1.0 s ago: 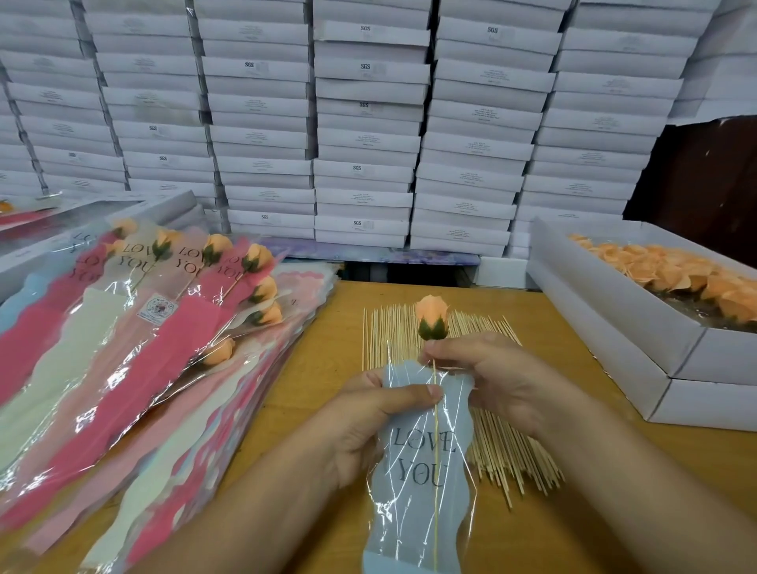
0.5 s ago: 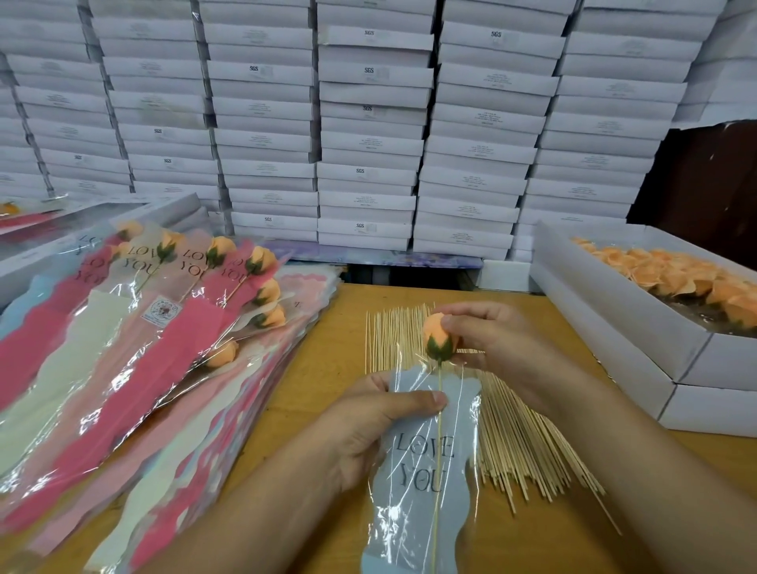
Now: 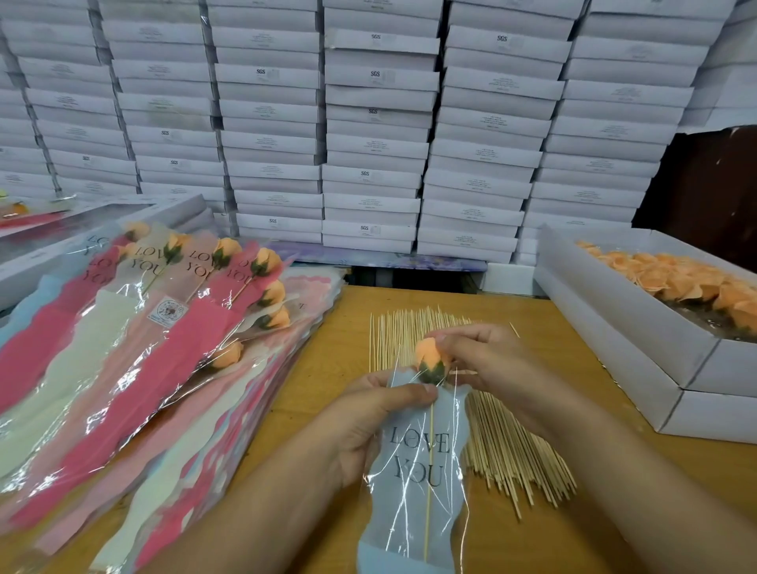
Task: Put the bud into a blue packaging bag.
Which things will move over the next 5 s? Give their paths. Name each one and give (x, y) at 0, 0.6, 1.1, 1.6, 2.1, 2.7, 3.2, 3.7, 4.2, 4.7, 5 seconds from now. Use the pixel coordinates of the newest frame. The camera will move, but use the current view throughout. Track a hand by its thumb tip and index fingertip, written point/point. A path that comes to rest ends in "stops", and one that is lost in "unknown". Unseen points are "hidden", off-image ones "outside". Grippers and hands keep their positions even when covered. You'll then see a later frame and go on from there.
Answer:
orange rose bud on a stick: (432, 360) (426, 371) (421, 400) (423, 386) (411, 392) (400, 377) (423, 341) (481, 316) (465, 305) (397, 237) (259, 191)
blue LOVE YOU packaging bag: (413, 499) (406, 497) (406, 500) (409, 495) (406, 496) (403, 490) (410, 465) (449, 431) (451, 426) (377, 375) (193, 328)
left hand: (438, 401)/(436, 391) (429, 373)/(428, 379) (422, 377)/(412, 367) (436, 370)/(426, 379) (422, 367)/(420, 379) (412, 353)/(418, 370) (426, 352)/(439, 374) (458, 441)/(459, 434) (468, 440)/(464, 427) (389, 375)/(393, 363) (216, 309)/(219, 304)
right hand: (435, 340)/(420, 339) (426, 337)/(411, 339) (417, 367)/(414, 339) (423, 346)/(418, 325) (432, 369)/(427, 332) (403, 463)/(397, 457) (408, 434)/(398, 431) (459, 374)/(451, 369) (456, 384)/(448, 371) (484, 352)/(463, 359) (484, 369)/(464, 369)

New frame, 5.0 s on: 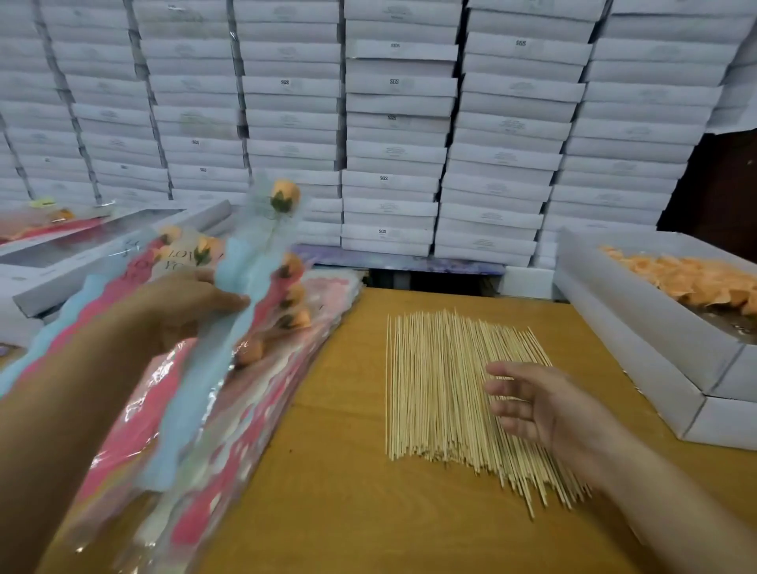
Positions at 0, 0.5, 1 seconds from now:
orange rose bud on a stick: (284, 196) (181, 226) (172, 233)
blue LOVE YOU packaging bag: (221, 325) (105, 342) (115, 356)
left hand: (242, 307)/(245, 303) (133, 329)/(102, 295) (138, 327)/(128, 327)

